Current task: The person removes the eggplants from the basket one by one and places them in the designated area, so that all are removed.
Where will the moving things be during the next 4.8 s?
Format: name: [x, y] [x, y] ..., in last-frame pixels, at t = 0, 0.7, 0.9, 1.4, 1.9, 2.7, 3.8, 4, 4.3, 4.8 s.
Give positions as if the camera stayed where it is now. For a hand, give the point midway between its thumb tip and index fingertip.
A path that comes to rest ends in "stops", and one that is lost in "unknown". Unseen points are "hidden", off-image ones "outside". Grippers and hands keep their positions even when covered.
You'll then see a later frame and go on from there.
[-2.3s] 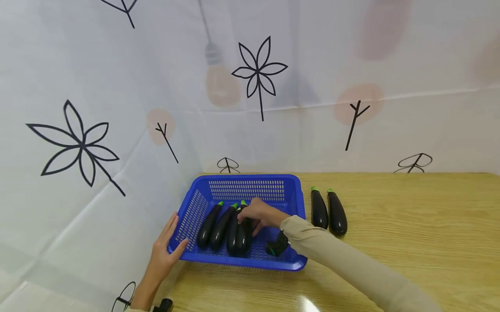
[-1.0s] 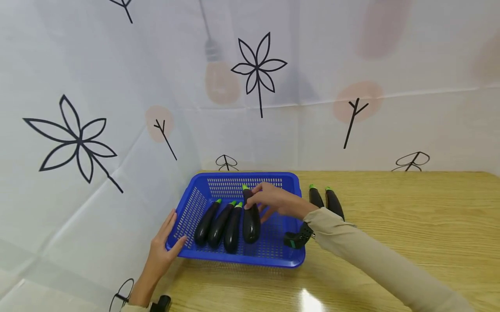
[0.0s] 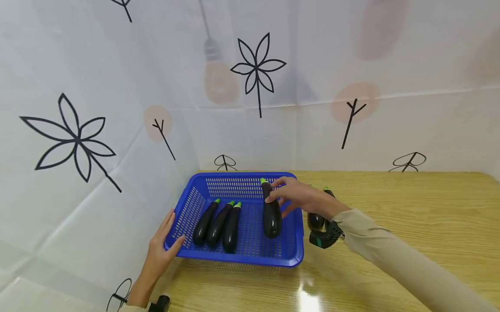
dark purple eggplant: [271, 211] [286, 208] [289, 208] [296, 208] [302, 207] [312, 206] [327, 207] [328, 206] [331, 206] [335, 205]
right hand: [276, 194] [291, 190] [294, 190] [302, 189] [307, 189] [318, 188] [332, 189] [334, 189] [337, 189] [342, 188]

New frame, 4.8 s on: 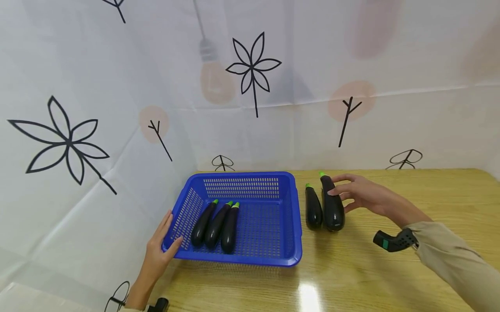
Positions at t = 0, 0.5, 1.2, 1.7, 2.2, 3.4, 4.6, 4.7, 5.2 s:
dark purple eggplant: [333, 204] [345, 207] [352, 210] [354, 211] [351, 213] [352, 214] [347, 207] stops
right hand: [339, 187] [347, 188] [352, 190] [355, 191] [355, 194] [357, 198] [356, 186] [353, 186] [335, 183]

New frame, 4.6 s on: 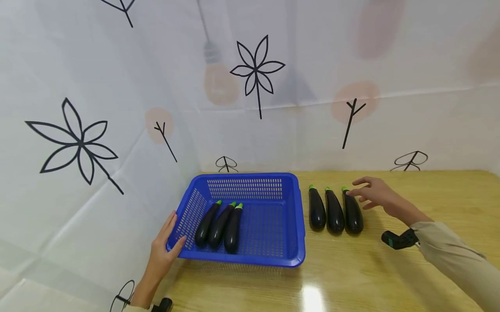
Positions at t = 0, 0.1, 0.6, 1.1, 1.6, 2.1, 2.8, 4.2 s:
right hand: [359, 188] [357, 188] [338, 185] [320, 184] [297, 188] [279, 193] [263, 201] [242, 219]

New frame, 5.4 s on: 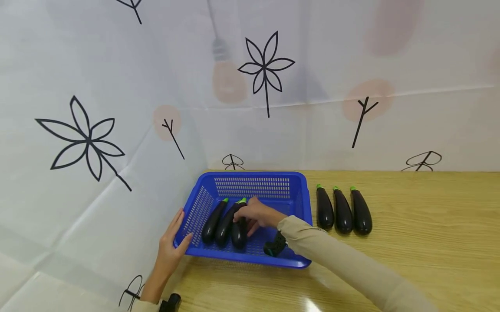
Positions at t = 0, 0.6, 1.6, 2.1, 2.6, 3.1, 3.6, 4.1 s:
dark purple eggplant: [240, 226] [245, 220] [256, 216] [264, 214] [275, 211] [292, 206] [308, 205] [322, 204]
right hand: [249, 213] [250, 215] [263, 204] [271, 202] [283, 197] [300, 191] [316, 189] [330, 189]

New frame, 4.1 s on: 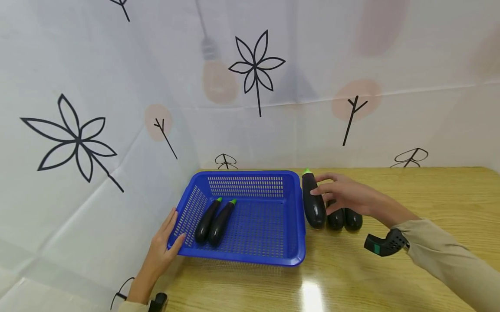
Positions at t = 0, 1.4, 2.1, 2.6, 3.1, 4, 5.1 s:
dark purple eggplant: [313, 201] [346, 217] [367, 224] [374, 223] [368, 219] [368, 212] [370, 211]
right hand: [321, 186] [350, 193] [363, 193] [368, 194] [370, 196] [375, 196] [380, 198]

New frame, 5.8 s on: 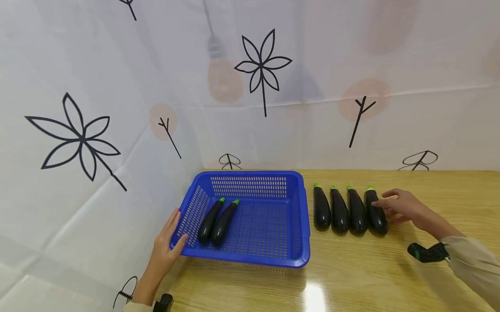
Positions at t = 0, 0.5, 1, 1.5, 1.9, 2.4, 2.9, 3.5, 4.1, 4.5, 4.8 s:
right hand: [388, 199] [385, 193] [360, 190] [334, 190] [314, 192] [291, 197] [274, 201] [262, 205] [253, 208] [248, 211] [244, 214]

